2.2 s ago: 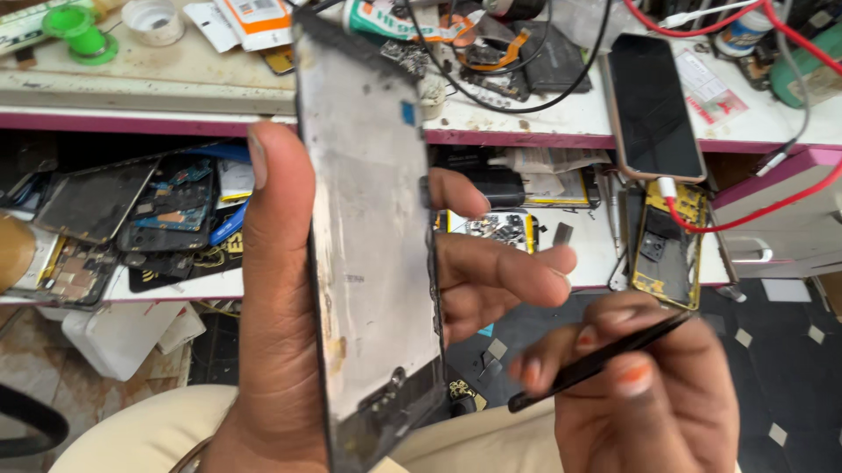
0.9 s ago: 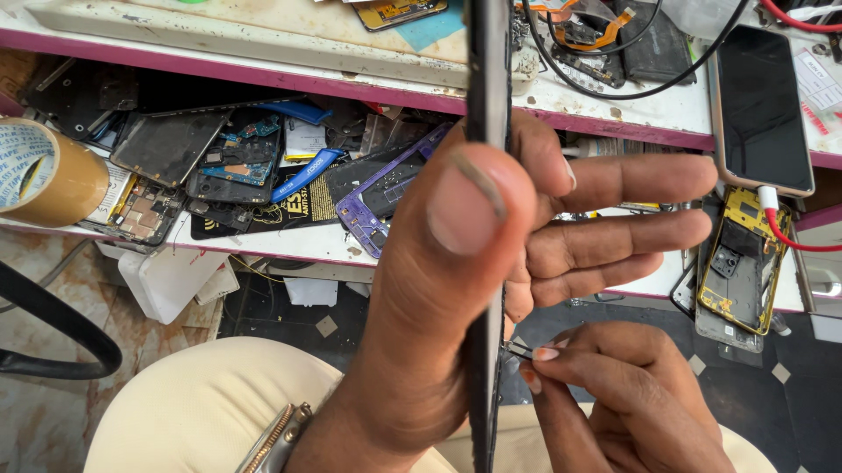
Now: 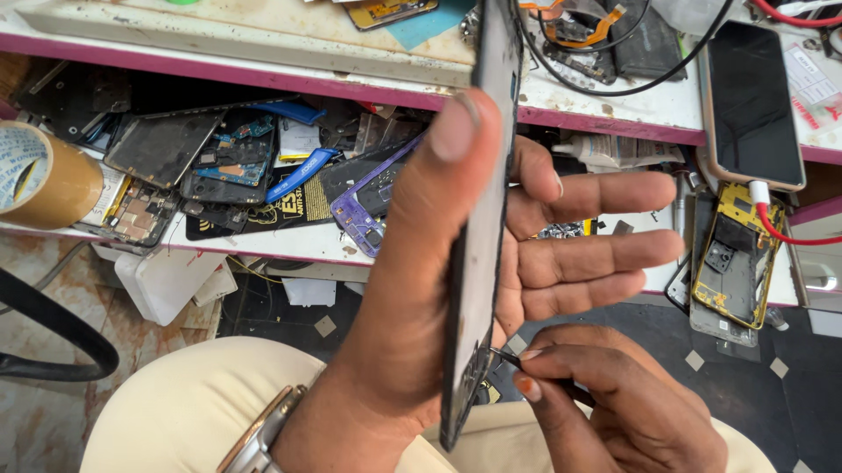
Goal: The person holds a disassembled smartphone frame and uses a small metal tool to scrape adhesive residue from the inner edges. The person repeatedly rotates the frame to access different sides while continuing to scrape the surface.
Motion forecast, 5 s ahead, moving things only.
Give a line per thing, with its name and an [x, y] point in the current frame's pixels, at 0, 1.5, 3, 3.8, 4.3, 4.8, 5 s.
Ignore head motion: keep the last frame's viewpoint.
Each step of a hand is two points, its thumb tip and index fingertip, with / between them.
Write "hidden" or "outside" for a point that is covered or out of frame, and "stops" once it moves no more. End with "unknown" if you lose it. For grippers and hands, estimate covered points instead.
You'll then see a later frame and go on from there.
disassembled smartphone frame: [482, 223] [498, 233] [502, 237] [508, 238] stops
black metal tweezers: [559, 381] [549, 388] [521, 376] [514, 374] [534, 380] [520, 374] [553, 393]
left hand: [446, 95]/[552, 193] [459, 82]/[574, 240] [485, 81]/[601, 200] [504, 93]/[602, 212] [511, 96]/[604, 211] [512, 86]/[609, 210] [504, 90]/[609, 213]
right hand: [526, 374]/[533, 355] [502, 394]/[548, 358] [520, 374]/[528, 369] [511, 374]/[524, 361] [507, 379]/[538, 367] [522, 373]/[534, 362] [504, 369]/[543, 370]

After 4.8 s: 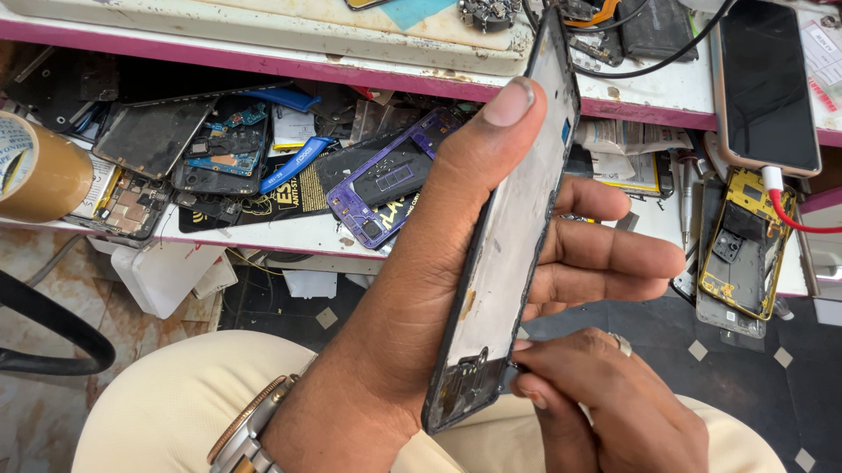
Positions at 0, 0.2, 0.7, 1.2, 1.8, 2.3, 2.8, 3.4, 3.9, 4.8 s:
black metal tweezers: [521, 369] [555, 388] [521, 370] [523, 369] [544, 378] [525, 364] [528, 362] [565, 380] [528, 353] [565, 377]
left hand: [511, 70]/[612, 202] [504, 74]/[612, 205] [503, 73]/[610, 204] [503, 81]/[609, 209] [501, 87]/[605, 212] [508, 91]/[609, 219] [518, 94]/[612, 219] [518, 95]/[610, 219] [516, 91]/[612, 218] [510, 89]/[599, 202]
right hand: [523, 367]/[535, 357] [504, 363]/[544, 365] [522, 368]/[529, 359] [521, 363]/[537, 354] [509, 369]/[540, 353] [526, 357]/[529, 353] [519, 364]/[542, 350] [513, 364]/[553, 350] [541, 356]/[539, 344] [516, 362]/[545, 340]

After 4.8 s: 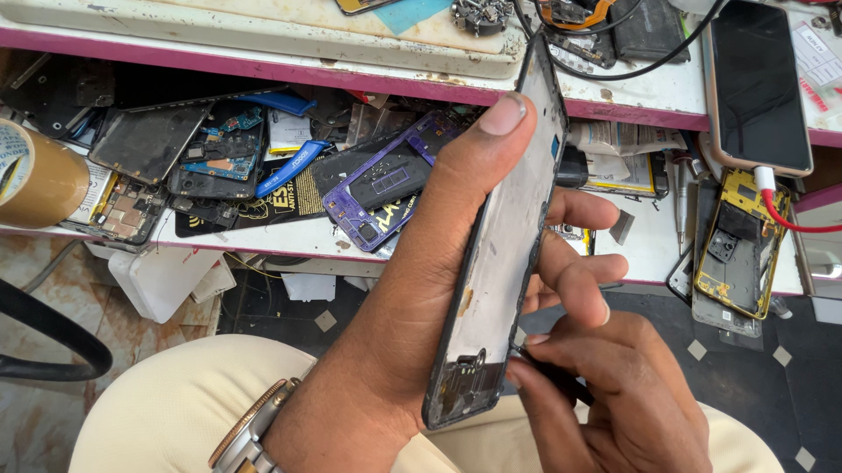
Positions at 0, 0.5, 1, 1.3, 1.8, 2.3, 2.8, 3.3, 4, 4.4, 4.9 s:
disassembled smartphone frame: [504, 239] [501, 241] [491, 231] [490, 227] [485, 220] [477, 219] [463, 217] stops
black metal tweezers: [560, 378] [524, 364] [527, 409] [513, 377] [495, 368] [494, 368] [539, 384] [541, 388] [544, 385] [499, 368] [502, 372]
left hand: [497, 93]/[592, 203] [491, 90]/[598, 202] [478, 84]/[573, 174] [465, 92]/[571, 193] [465, 83]/[583, 185] [447, 81]/[578, 175] [415, 58]/[573, 166] [414, 75]/[549, 147] [423, 58]/[538, 134] [430, 64]/[541, 124] [426, 57]/[544, 138]
right hand: [512, 363]/[541, 341] [538, 353]/[534, 355] [544, 389]/[558, 371] [517, 375]/[536, 374] [493, 377]/[516, 366] [498, 377]/[510, 365] [511, 372]/[523, 350] [490, 373]/[521, 360] [489, 368]/[521, 357] [511, 366]/[511, 355] [509, 364]/[509, 359]

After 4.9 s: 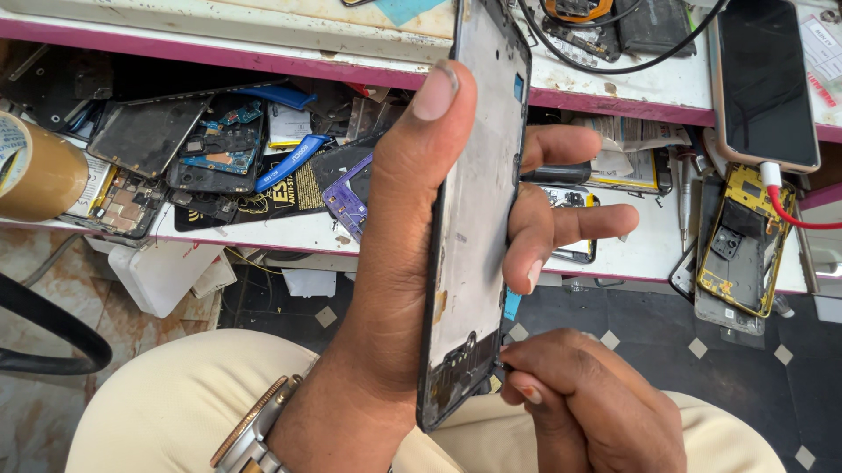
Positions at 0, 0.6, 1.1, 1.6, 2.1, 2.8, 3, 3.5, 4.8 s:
disassembled smartphone frame: [475, 210] [472, 212] [484, 211] [480, 206] [481, 207] [464, 207] [460, 200] [427, 199] [443, 201]
black metal tweezers: [507, 368] [510, 371] [510, 373] [514, 370] [509, 368] [521, 369] [518, 376] [541, 377] [546, 332]
left hand: [436, 40]/[554, 129] [404, 47]/[558, 116] [395, 80]/[577, 142] [378, 96]/[579, 124] [380, 106]/[571, 138] [331, 98]/[571, 130] [326, 111]/[567, 138] [274, 78]/[564, 96] [311, 93]/[550, 129]
right hand: [513, 360]/[513, 355] [510, 370]/[524, 364] [501, 376]/[526, 362] [519, 373]/[527, 353] [512, 361]/[522, 357] [518, 369]/[529, 358] [530, 371]/[525, 363] [547, 378]/[546, 358] [550, 337]/[549, 312]

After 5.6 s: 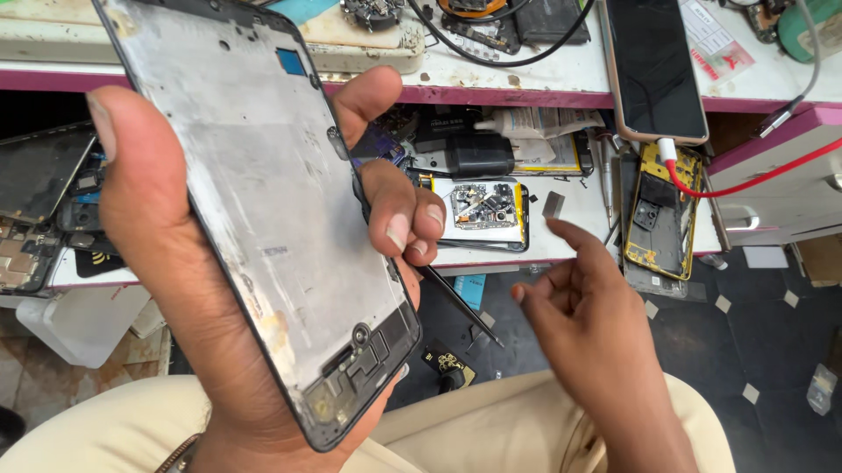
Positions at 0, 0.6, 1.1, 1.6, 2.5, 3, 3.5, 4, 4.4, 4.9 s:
disassembled smartphone frame: [270, 210] [284, 233] [266, 246] [286, 254] [298, 260] [278, 256] [297, 256] [208, 239] [285, 255] [300, 257]
black metal tweezers: [454, 297] [385, 425] [368, 406] [387, 389] [392, 389] [381, 393] [394, 380] [345, 362] [386, 382] [389, 380]
small flat metal blade: [553, 205] [538, 236] [509, 322] [429, 396] [404, 415] [414, 397] [392, 403] [385, 403] [379, 404] [362, 409]
left hand: [73, 123]/[343, 110] [101, 143]/[399, 121] [105, 171]/[334, 139] [149, 184]/[334, 148] [167, 189]/[343, 156] [136, 178]/[331, 149] [166, 181]/[351, 150] [53, 173]/[262, 128] [150, 181]/[341, 147] [162, 182]/[348, 151]
right hand: [521, 293]/[551, 226] [536, 253]/[543, 251] [540, 297]/[544, 275] [474, 407]/[476, 371] [466, 419]/[466, 397] [479, 401]/[478, 373] [459, 412]/[466, 382] [464, 461]/[461, 440] [456, 411]/[464, 383] [442, 416]/[450, 393]

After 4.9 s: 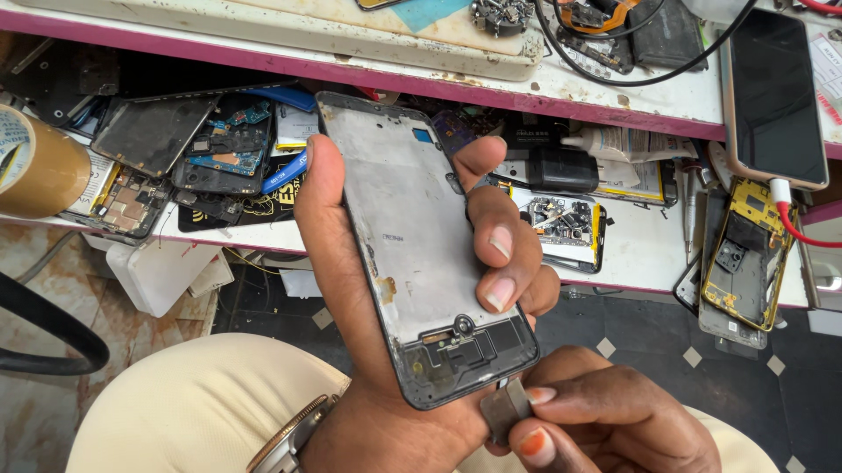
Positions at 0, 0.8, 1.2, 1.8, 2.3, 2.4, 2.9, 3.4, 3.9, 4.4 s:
disassembled smartphone frame: [425, 246] [375, 216] [366, 224] [353, 230] [497, 268] [313, 295] [321, 224] [425, 234] [506, 249] [442, 220]
black metal tweezers: [503, 384] [477, 373] [478, 376] hidden hidden hidden [512, 327] [557, 339] [592, 348] [619, 355]
small flat metal blade: [505, 410] [608, 360] [632, 281] [647, 253] [647, 253] [647, 253] [647, 253] [647, 253] [647, 253] hidden
left hand: [309, 153]/[495, 149] [240, 123]/[456, 115] [236, 133]/[456, 120] [174, 204]/[452, 151] [465, 231]/[555, 186] [385, 166]/[541, 181] [123, 156]/[380, 118] [278, 145]/[518, 164] [399, 138]/[614, 184] [335, 104]/[533, 160]
right hand: [526, 428]/[539, 407] [636, 378]/[655, 361] [644, 285]/[643, 279] [511, 370]/[504, 347] [533, 365]/[527, 342] [523, 353]/[527, 348] [523, 347]/[542, 327] [516, 365]/[521, 325] [545, 366]/[548, 317] [635, 358]/[643, 335]

